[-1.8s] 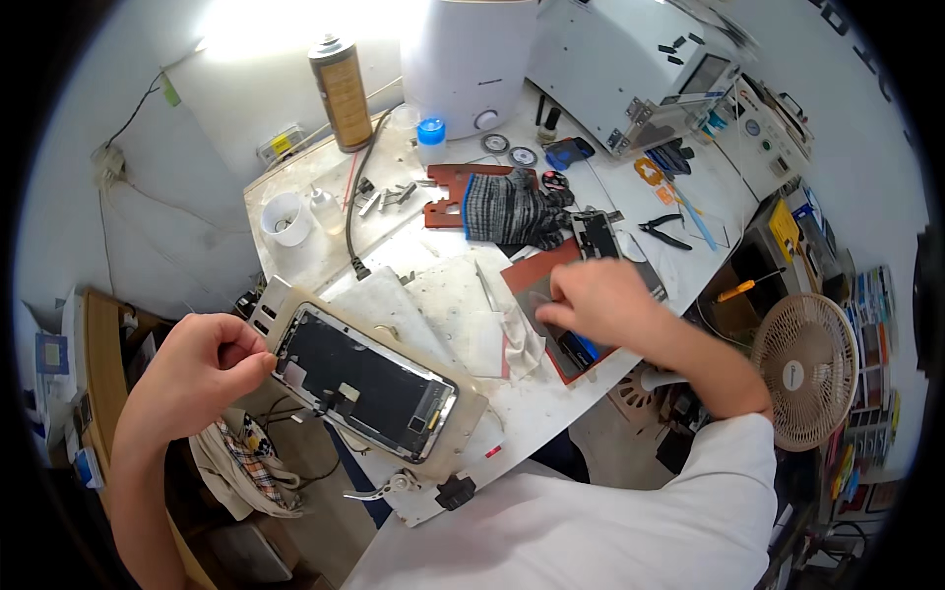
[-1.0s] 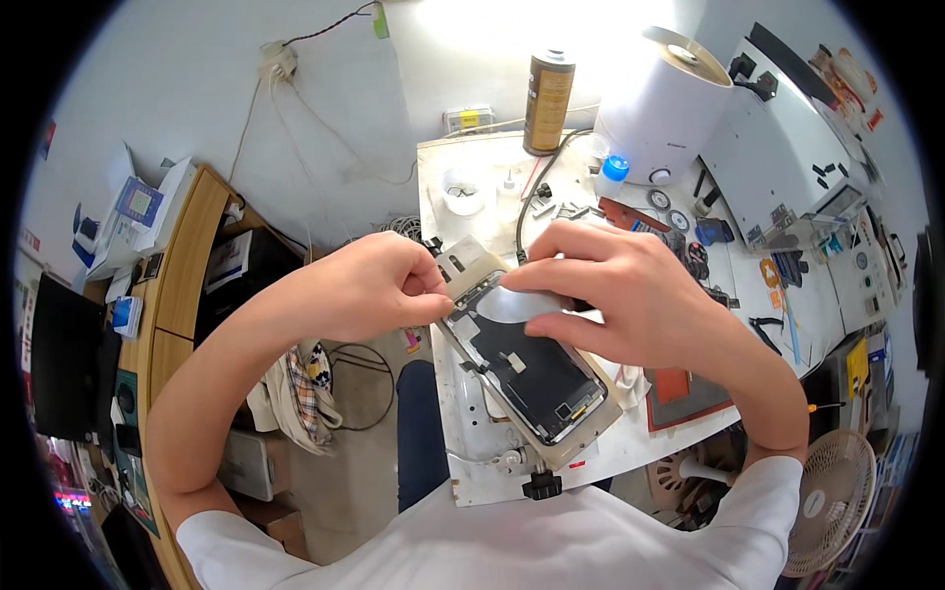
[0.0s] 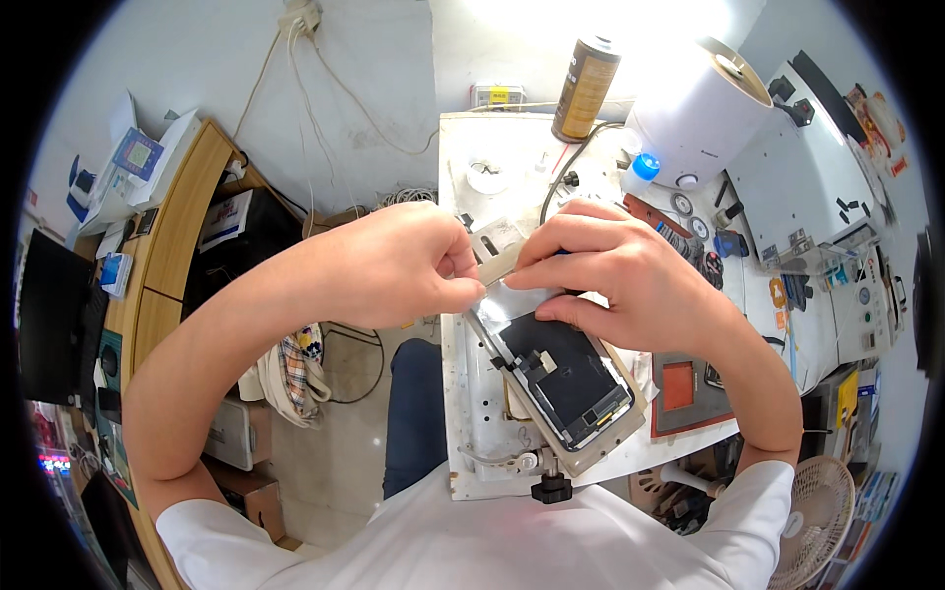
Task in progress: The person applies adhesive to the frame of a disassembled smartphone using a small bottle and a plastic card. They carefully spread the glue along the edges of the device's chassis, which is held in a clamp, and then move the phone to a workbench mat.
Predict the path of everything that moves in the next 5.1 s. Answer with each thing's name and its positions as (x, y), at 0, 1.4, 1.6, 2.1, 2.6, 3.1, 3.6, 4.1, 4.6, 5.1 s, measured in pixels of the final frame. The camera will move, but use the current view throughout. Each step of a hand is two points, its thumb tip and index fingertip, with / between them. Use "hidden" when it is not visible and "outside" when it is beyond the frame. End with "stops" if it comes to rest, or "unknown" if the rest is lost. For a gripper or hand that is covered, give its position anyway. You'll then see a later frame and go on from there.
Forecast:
metal pry blade with blue and black handle: (539, 296) (531, 301) (530, 304) (531, 305) (528, 305) (535, 312) (544, 322) (573, 292) (644, 265) (633, 349)
left hand: (474, 297)/(445, 296) (468, 296)/(442, 293) (469, 298)/(441, 299) (472, 299)/(443, 298) (475, 308)/(438, 304) (479, 301)/(445, 301) (477, 302)/(446, 304) (485, 301)/(455, 298) (498, 276)/(476, 271) (502, 260)/(494, 250)
right hand: (550, 312)/(525, 289) (551, 326)/(529, 295) (556, 325)/(532, 294) (562, 328)/(535, 290) (556, 326)/(529, 290) (566, 335)/(539, 297) (571, 338)/(540, 306) (592, 310)/(571, 280) (636, 280)/(622, 242) (627, 364)/(631, 335)

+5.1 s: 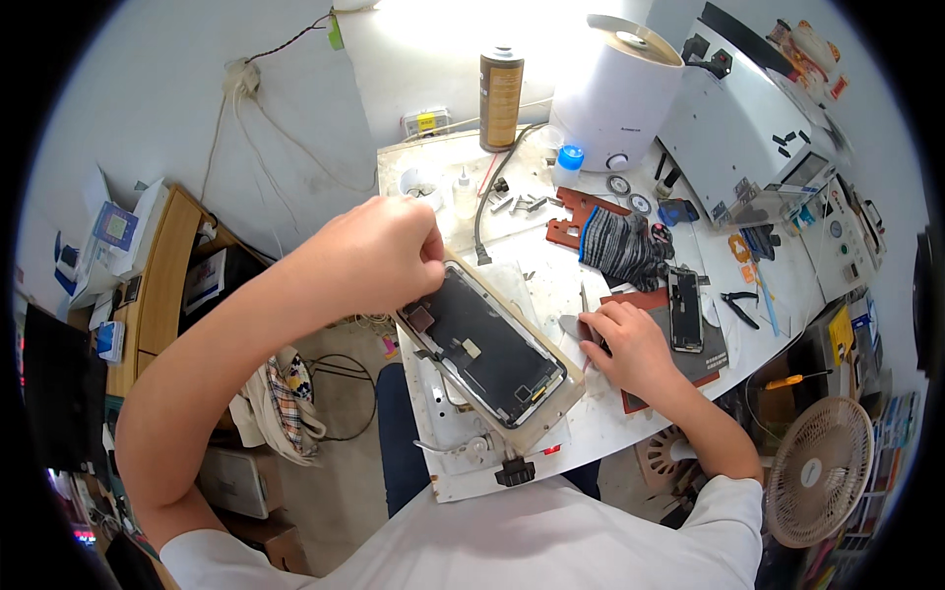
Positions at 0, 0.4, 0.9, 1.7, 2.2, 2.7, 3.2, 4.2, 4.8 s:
metal pry blade with blue and black handle: (586, 332) (587, 336) (604, 344) stops
small translucent needle-tip squeeze bottle: (465, 196) (465, 196) (465, 196) (465, 196) (465, 196) (465, 196) (467, 194) (491, 289) (468, 315)
beige rotating phone clamp: (480, 345) (480, 345) (480, 345) (476, 337) (469, 349) (461, 355) stops
left hand: (428, 270)/(422, 263) (430, 266)/(427, 259) (428, 267)/(426, 256) (370, 256)/(394, 234) (331, 373)/(334, 338) (358, 334)/(368, 324) (361, 341)/(377, 331) (369, 336)/(380, 332) (375, 328)/(381, 329)
right hand: (588, 348)/(586, 320) (585, 353)/(585, 325) (588, 397)/(603, 373) (618, 462)/(625, 457) (657, 419)/(664, 415) (501, 220)/(485, 194) (462, 213)/(459, 175) (500, 328)/(476, 258) (479, 345)/(469, 292)

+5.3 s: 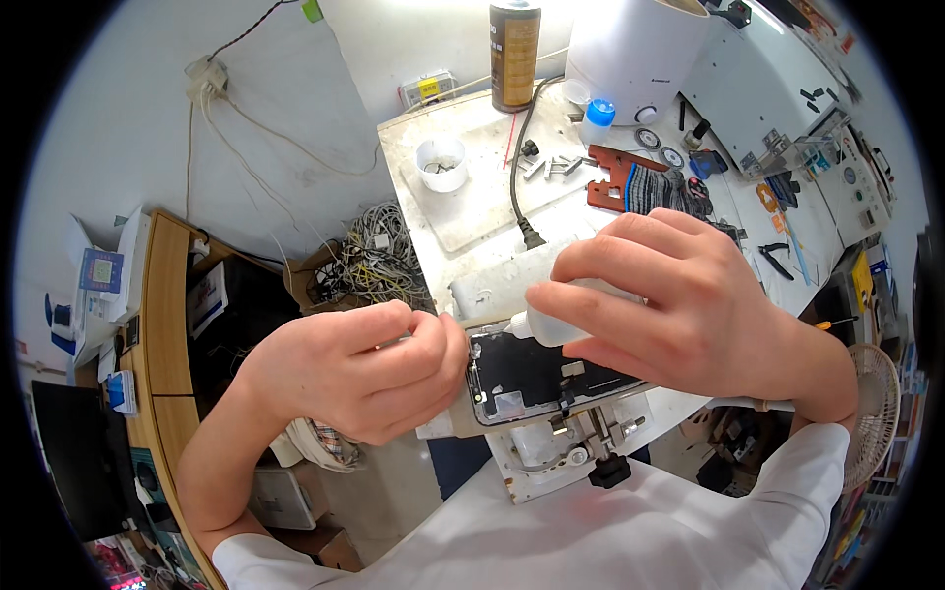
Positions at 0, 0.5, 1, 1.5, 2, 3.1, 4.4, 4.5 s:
small translucent needle-tip squeeze bottle: (561, 320) (567, 320) (583, 314) (559, 162) (493, 194) stops
left hand: (438, 345)/(445, 344) (436, 345)/(443, 345) (436, 345)/(443, 345) (432, 343)/(442, 341) (428, 339)/(446, 329) (456, 363)/(427, 337) (445, 359)/(419, 332) (446, 360)/(420, 333)
right hand: (586, 351)/(556, 297) (600, 345)/(564, 294) (607, 344)/(579, 285) (558, 191)/(534, 142) (508, 203)/(478, 170) (579, 262)/(569, 261) (606, 248)/(599, 238) (606, 246)/(599, 237)

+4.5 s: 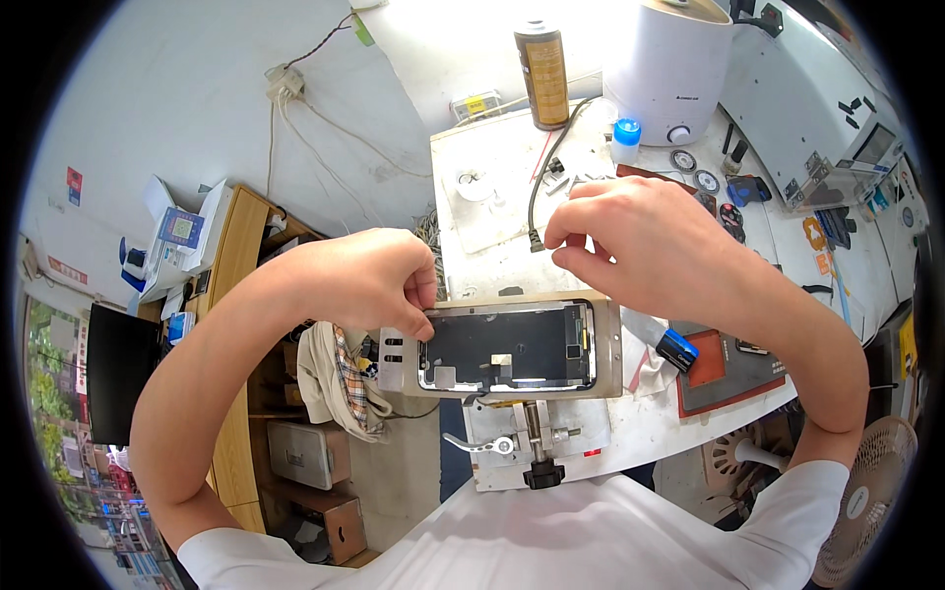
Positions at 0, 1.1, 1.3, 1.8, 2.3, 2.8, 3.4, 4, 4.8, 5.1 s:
small translucent needle-tip squeeze bottle: (512, 204) (512, 204) (512, 204) (506, 206) (543, 256) (544, 280) (553, 287) (574, 292) (603, 291) (616, 288)
left hand: (422, 335)/(409, 311) (434, 341)/(418, 311) (435, 338)/(425, 310) (440, 341)/(438, 309) (462, 347)/(450, 310) (465, 345)/(462, 307) (474, 343)/(471, 302) (475, 318)/(483, 299) (497, 318)/(503, 296) (513, 331)/(504, 296)
right hand: (571, 257)/(572, 248) (581, 250)/(587, 242) (558, 233)/(553, 213) (514, 229)/(505, 191) (574, 267)/(525, 230) (582, 279)/(541, 265) (599, 296)/(535, 275) (615, 305)/(553, 275) (643, 310)/(582, 271) (656, 310)/(601, 269)

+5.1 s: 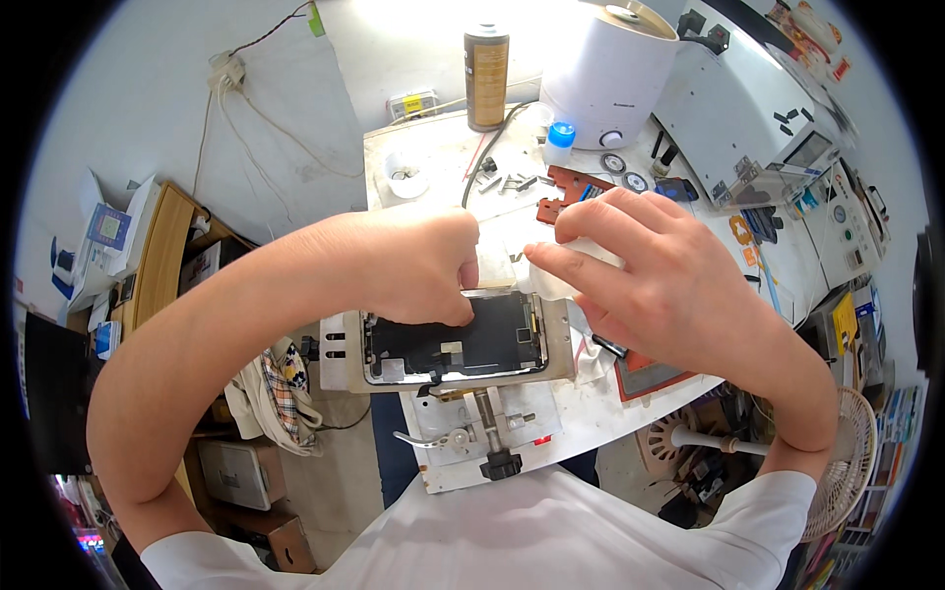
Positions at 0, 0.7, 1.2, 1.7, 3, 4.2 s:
small translucent needle-tip squeeze bottle: (563, 273) (578, 275) (589, 272) (597, 272) (649, 291) (683, 265)
black smartphone screen assembly: (453, 338) (453, 338) (453, 338) (453, 338) (453, 335) (482, 324)
beige rotating phone clamp: (446, 339) (446, 339) (446, 339) (446, 339) (447, 336) (482, 321)
left hand: (458, 321)/(445, 287) (474, 329)/(462, 289) (487, 331)/(473, 288) (490, 331)/(480, 287) (385, 388)/(385, 367) (439, 189)/(449, 182)
right hand: (600, 294)/(549, 254) (609, 282)/(567, 253) (615, 287)/(573, 253) (616, 283)/(586, 256) (657, 316)/(643, 238) (678, 284)/(667, 227)

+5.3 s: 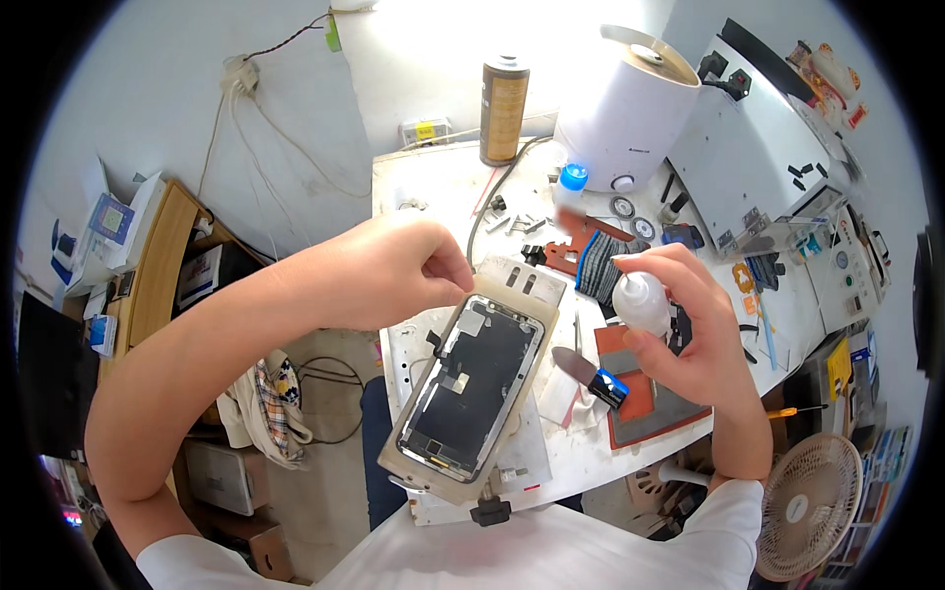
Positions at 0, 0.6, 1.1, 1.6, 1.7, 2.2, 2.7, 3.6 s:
small translucent needle-tip squeeze bottle: (642, 302) (606, 319) (536, 330) (515, 325) (510, 326) (512, 335) (531, 322) (499, 367)
left hand: (457, 298)/(455, 292) (473, 291)/(443, 327) (460, 298)/(444, 340) (449, 314)/(435, 351) (447, 316)/(433, 353) (447, 321)/(430, 364) (441, 328)/(429, 369) (438, 339)/(426, 380)
right hand: (636, 333)/(620, 266) (599, 349)/(582, 276) (555, 346)/(528, 305) (549, 335)/(507, 305) (541, 339)/(508, 305) (548, 343)/(503, 311) (564, 343)/(516, 301) (546, 376)/(489, 346)

